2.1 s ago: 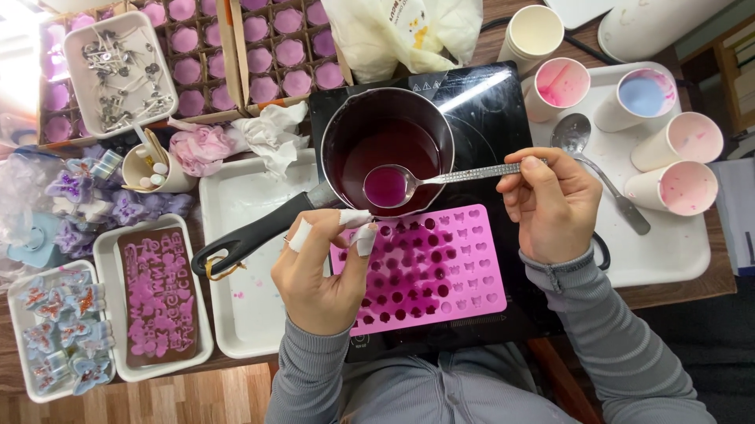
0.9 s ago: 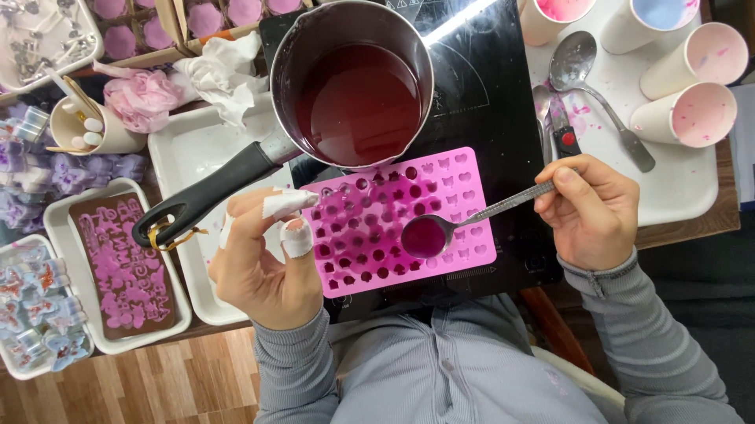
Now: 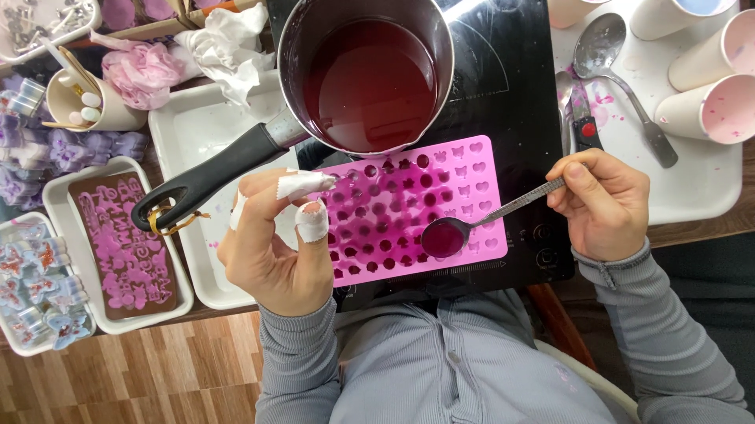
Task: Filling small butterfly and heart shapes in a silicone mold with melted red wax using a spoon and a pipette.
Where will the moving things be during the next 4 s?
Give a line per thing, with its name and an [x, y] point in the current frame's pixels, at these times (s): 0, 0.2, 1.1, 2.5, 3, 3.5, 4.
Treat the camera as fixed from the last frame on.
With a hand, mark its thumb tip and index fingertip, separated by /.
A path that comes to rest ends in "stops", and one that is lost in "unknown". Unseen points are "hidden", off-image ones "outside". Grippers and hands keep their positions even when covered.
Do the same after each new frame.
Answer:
small metal spoon with patterned handle: [488, 218] [489, 219] [488, 219] [510, 179] [465, 102] [421, 89] [398, 119]
left hand: [319, 189]/[308, 181] [316, 189]/[305, 180] [301, 192]/[293, 184] [314, 200]/[299, 186] [308, 200]/[289, 189] [350, 170]/[334, 140] [307, 190]/[285, 176]
right hand: [575, 164]/[556, 175] [575, 165]/[557, 174] [573, 166]/[556, 178] [628, 102]/[599, 124] [590, 44]/[563, 63] [471, 63]/[464, 72] [413, 146]/[426, 131]

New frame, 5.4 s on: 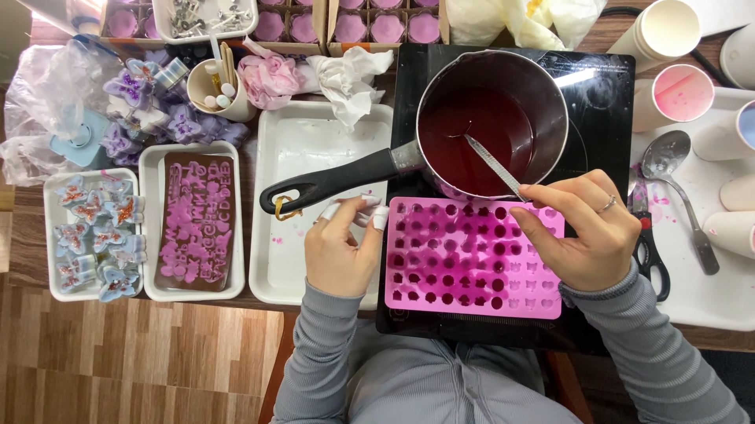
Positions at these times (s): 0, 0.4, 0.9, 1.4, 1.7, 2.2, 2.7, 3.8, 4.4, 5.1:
small metal spoon with patterned handle: [486, 155] [509, 144] stops
steel saucepan with black handle: [488, 126] [488, 126] [497, 126] [519, 109] [517, 119] stops
pink silicone mold: [474, 258] [474, 258] [474, 258] [474, 258] [474, 258] [474, 258] [461, 272] [456, 264] [453, 259] [440, 259]
left hand: [380, 211]/[373, 200] [349, 201]/[354, 204] [316, 165]/[338, 164] [346, 146]/[357, 138] [359, 202]/[356, 194] [365, 241]/[367, 226] [371, 237]/[368, 230] [381, 196]/[379, 190] [388, 175]/[386, 164] [350, 217]/[350, 212]
right hand: [511, 207]/[529, 188] [556, 198]/[578, 186] [573, 198]/[591, 191] [577, 209]/[586, 205] [556, 233]/[564, 215] [551, 242]/[559, 221] [542, 244]/[548, 215] [550, 257]/[558, 248] [543, 273]/[555, 272] [519, 290]/[534, 290]

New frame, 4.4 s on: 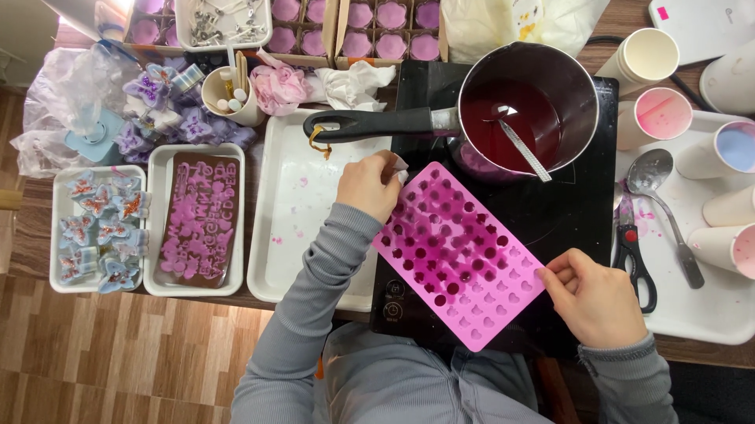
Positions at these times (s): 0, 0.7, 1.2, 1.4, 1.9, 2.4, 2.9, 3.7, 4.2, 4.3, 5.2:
pink silicone mold: [458, 256] [446, 254] [436, 259] [434, 259] [437, 264] [449, 266] [450, 267] [459, 263] [457, 266] [455, 267] [472, 250]
left hand: [400, 175]/[397, 165] [362, 211]/[361, 208] [355, 207]/[358, 198] [363, 224]/[361, 206] [374, 221]/[372, 200] [400, 208]/[404, 193] [398, 334]/[401, 237] [394, 327]/[421, 250] [377, 317]/[394, 238] [374, 315]/[387, 235] [380, 235]/[387, 180]
right hand: [541, 272]/[552, 273] [519, 287]/[533, 289] [490, 304]/[505, 305] [499, 281]/[508, 280] [497, 278]/[501, 276] [503, 291]/[508, 287] [535, 214]/[525, 194] [536, 217]/[526, 206] [551, 238]/[549, 239] [551, 244]/[551, 246] [569, 267]/[570, 271]

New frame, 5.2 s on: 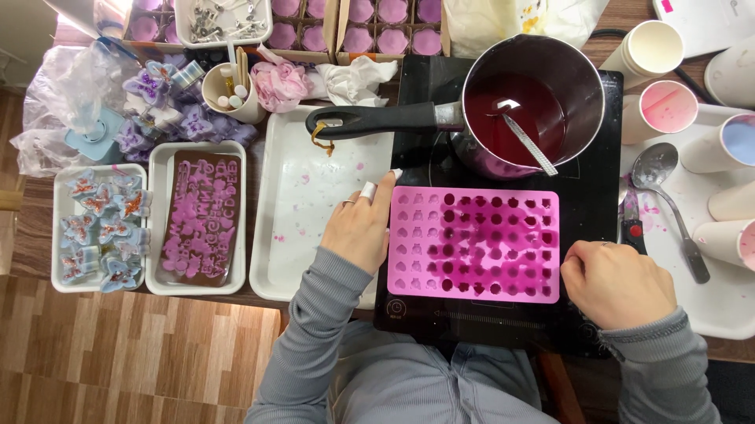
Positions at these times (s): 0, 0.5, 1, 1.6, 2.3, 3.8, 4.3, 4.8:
pink silicone mold: [474, 244] [478, 244] [481, 241] [487, 241] [487, 242] [505, 248] stops
left hand: [381, 229]/[388, 173] [385, 229]/[390, 179] [388, 220]/[393, 176] [414, 214]/[410, 175] [408, 221]/[399, 191] [455, 222]/[445, 162] [379, 181]/[406, 155] [401, 183]/[429, 152]
right hand: [572, 261]/[573, 265] [575, 258]/[574, 262] [580, 258]/[579, 262] [571, 240]/[570, 242] [579, 204]/[598, 178] [591, 205]/[595, 188] [589, 201]/[597, 180] [551, 194]/[557, 164]

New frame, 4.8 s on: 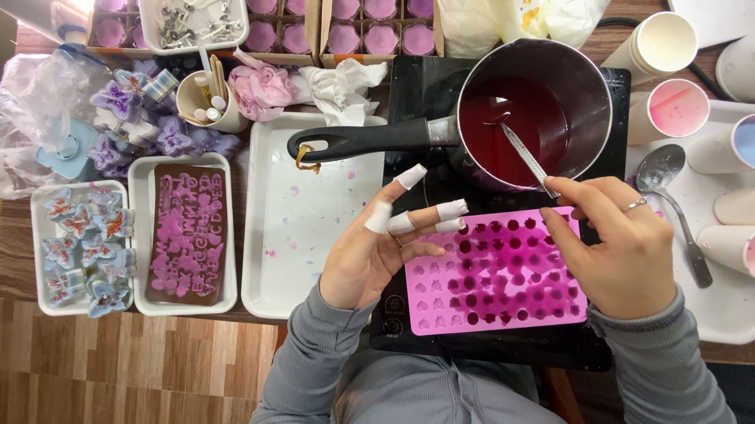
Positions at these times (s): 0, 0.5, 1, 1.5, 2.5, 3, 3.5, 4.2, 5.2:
small metal spoon with patterned handle: [520, 146] [511, 150] [530, 154] [537, 141] [484, 138] [461, 137] [458, 151] [447, 151] [412, 215]
left hand: [388, 208]/[418, 169] [464, 232]/[460, 203] [408, 176]/[400, 135] [383, 165]/[387, 128] [476, 137]/[471, 120] [431, 136]/[435, 128] [409, 147]/[418, 148] [383, 154]/[393, 152] [342, 219]/[353, 214]
right hand: [548, 211]/[554, 180] [542, 196]/[543, 178] [559, 164]/[567, 151] [615, 133]/[605, 127] [557, 169]/[570, 138] [610, 173]/[627, 162] [624, 177]/[633, 168] [611, 168]/[610, 165] [552, 214]/[552, 191]

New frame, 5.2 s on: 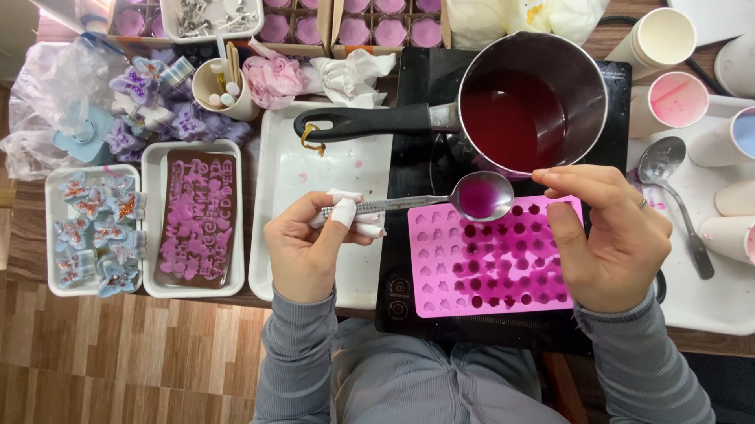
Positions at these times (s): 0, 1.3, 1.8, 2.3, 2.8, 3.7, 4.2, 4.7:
small metal spoon with patterned handle: [415, 201] [403, 224] [405, 224] [406, 224] [405, 223] [408, 221] [400, 209] [401, 209]
left hand: [346, 204]/[357, 199] [350, 227]/[358, 222] [354, 228]/[362, 222] [355, 228]/[362, 222] [356, 227]/[363, 223] [353, 225]/[361, 220] [346, 217]/[353, 212] [350, 217]/[357, 211]
right hand: [553, 198]/[555, 174] [541, 215]/[541, 199] [537, 221]/[538, 203] stops

